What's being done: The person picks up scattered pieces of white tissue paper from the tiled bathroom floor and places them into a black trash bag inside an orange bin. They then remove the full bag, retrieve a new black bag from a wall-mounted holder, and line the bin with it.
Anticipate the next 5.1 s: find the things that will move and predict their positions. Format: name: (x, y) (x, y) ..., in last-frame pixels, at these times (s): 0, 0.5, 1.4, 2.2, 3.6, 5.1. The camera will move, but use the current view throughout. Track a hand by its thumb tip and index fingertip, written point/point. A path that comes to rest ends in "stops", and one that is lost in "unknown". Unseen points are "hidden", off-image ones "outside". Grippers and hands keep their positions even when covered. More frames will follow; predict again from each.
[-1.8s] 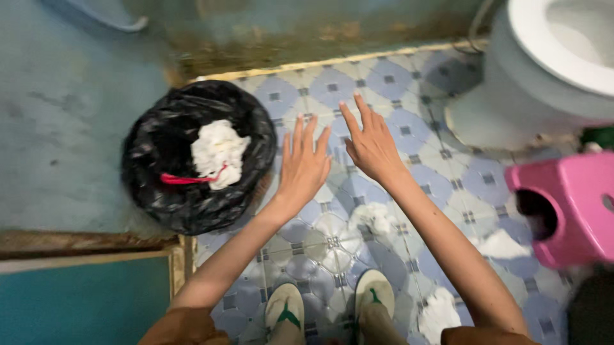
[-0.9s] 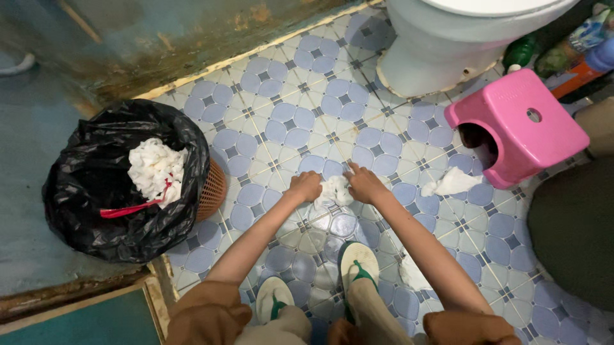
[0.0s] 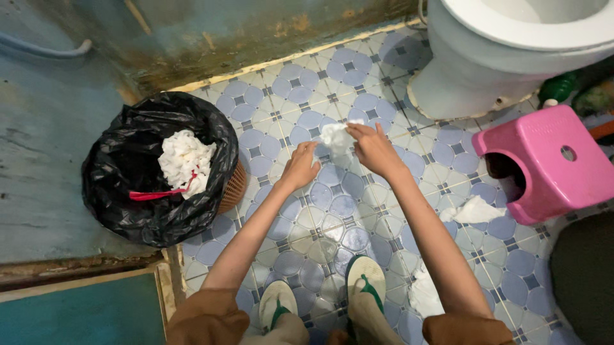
crumpled white tissue: (337, 137) (266, 87) (126, 179) hidden hidden hidden
long white tissue: (475, 212) (475, 212) (475, 212) (475, 212) (475, 212) (453, 129)
left hand: (318, 164)/(316, 141) (244, 120)/(219, 82) (68, 199)/(16, 176) (224, 135)/(204, 101) (462, 215)/(480, 194) (447, 147)/(467, 117)
right hand: (358, 147)/(348, 129) (292, 102)/(273, 68) (136, 150)/(106, 128) (268, 116)/(252, 69) (501, 231)/(528, 207) (474, 169)/(492, 144)

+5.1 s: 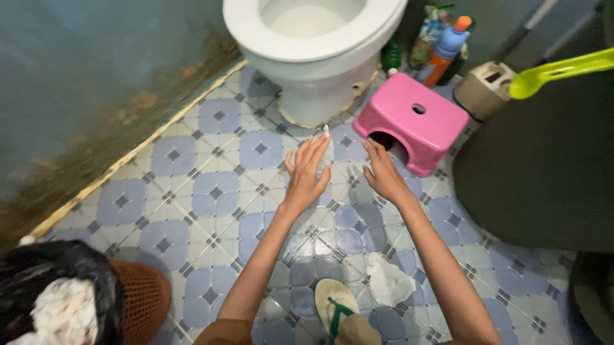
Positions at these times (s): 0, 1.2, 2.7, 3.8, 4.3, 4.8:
long white tissue: (326, 149) outside outside stops
wide white tissue: (389, 281) (389, 281) (389, 281) (389, 281) (405, 275) (405, 235)
left hand: (328, 169)/(326, 139) outside (228, 206)/(215, 178) (385, 274)/(387, 268) (384, 271)/(391, 258) (383, 246)/(399, 225)
right hand: (364, 169)/(364, 143) (13, 327)/outside (272, 185)/(262, 150) (431, 281)/(435, 256) (427, 262)/(431, 238) (426, 247)/(432, 220)

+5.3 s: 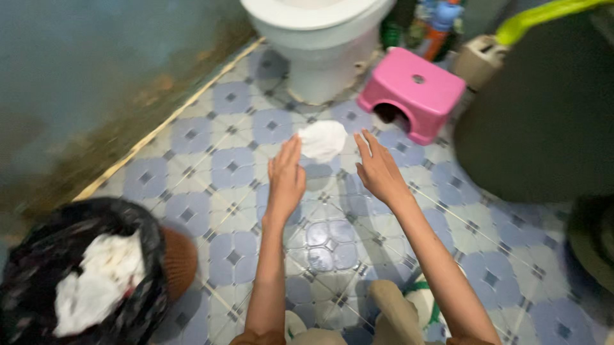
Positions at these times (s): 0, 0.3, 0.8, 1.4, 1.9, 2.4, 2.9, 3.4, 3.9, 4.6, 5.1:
wide white tissue: (322, 140) (162, 160) (68, 268) (101, 253) (101, 253) hidden hidden hidden hidden hidden hidden
left hand: (299, 168)/(297, 139) (144, 214)/(117, 186) (18, 318)/outside (26, 281)/(12, 263) (29, 248)/outside outside outside outside outside outside outside
right hand: (359, 168)/(358, 135) (260, 181)/(237, 150) (129, 227)/(83, 216) (111, 213)/(68, 203) (85, 215)/(40, 205) (31, 283)/outside outside outside outside outside outside

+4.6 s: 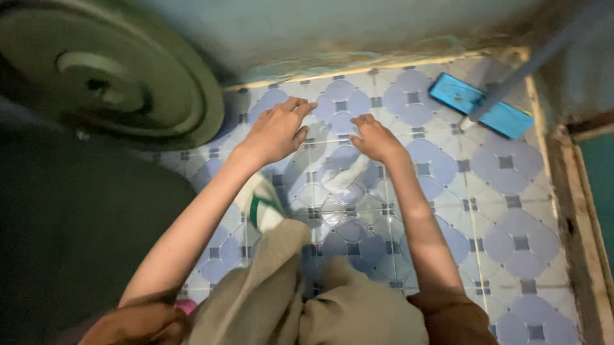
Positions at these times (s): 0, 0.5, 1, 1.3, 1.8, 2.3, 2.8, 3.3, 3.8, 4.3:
twisted white tissue: (345, 176) (345, 176) (345, 176) (353, 186) (365, 185) (565, 260) outside outside outside hidden
green and white wrapper: hidden (298, 224) (306, 190) (311, 168) (343, 143) (510, 216) outside outside outside outside
left hand: (305, 133)/(315, 105) (287, 172)/(297, 164) (305, 219)/(310, 214) (303, 176)/(316, 170) (330, 157)/(341, 144) (469, 211)/(497, 204) outside outside unknown
right hand: (352, 137)/(354, 119) (357, 177)/(348, 168) (350, 188)/(344, 177) (360, 185)/(352, 180) (384, 188)/(376, 173) (561, 299)/(586, 278) outside unknown

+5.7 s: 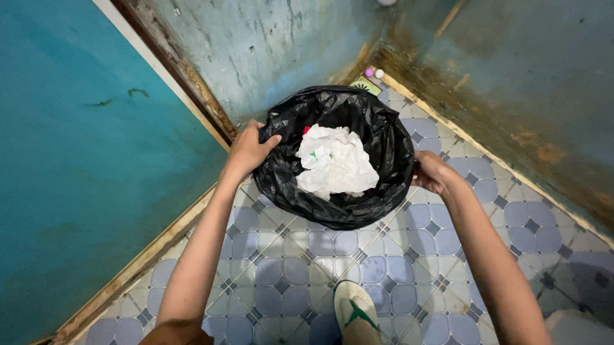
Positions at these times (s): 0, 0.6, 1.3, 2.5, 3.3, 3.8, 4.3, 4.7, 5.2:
black trash bag: (333, 158) (345, 153) (343, 142) (331, 156) (361, 109) (306, 123) (294, 118) (289, 124) (255, 106)
left hand: (278, 138)/(259, 128) (274, 106)/(273, 107) (255, 137)/(240, 107) (336, 118)/(331, 84) (297, 171)/(273, 79) (320, 132)/(285, 106) (312, 114)/(305, 96) (272, 127)/(267, 101) (314, 150)/(329, 92)
right hand: (408, 154)/(396, 160) (432, 124)/(436, 127) (446, 163)/(457, 139) (362, 125)/(349, 93) (387, 87)/(390, 75) (343, 159)/(369, 88) (332, 150)/(321, 138) (342, 143)/(332, 110) (344, 132)/(331, 104)

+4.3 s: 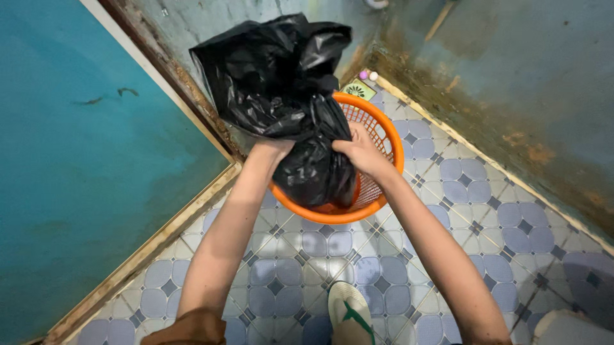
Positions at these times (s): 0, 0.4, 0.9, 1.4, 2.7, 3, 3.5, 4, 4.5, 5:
black trash bag: (293, 115) (287, 120) (257, 99) (315, 125) (550, 116) (538, 154) (503, 161) (493, 149) stops
orange mesh bin: (343, 168) (343, 168) (343, 168) (343, 168) (343, 168) (343, 168) (343, 168) (343, 168) (354, 137) (340, 116)
left hand: (311, 112)/(305, 93) (271, 123)/(267, 97) (311, 145)/(327, 85) (323, 123)/(317, 76) (579, 110)/(535, 27) (527, 145)/(512, 94) (492, 155)/(487, 130) (302, 128)/(280, 108) (281, 138)/(282, 122) (278, 120)/(275, 102)
right hand: (331, 147)/(320, 136) (341, 140)/(331, 106) (342, 129)/(330, 100) (326, 123)/(315, 66) (593, 122)/outside (564, 166)/(583, 145) (533, 188)/(561, 172) (478, 148)/(476, 146) (404, 138)/(405, 130) (398, 127)/(401, 121)

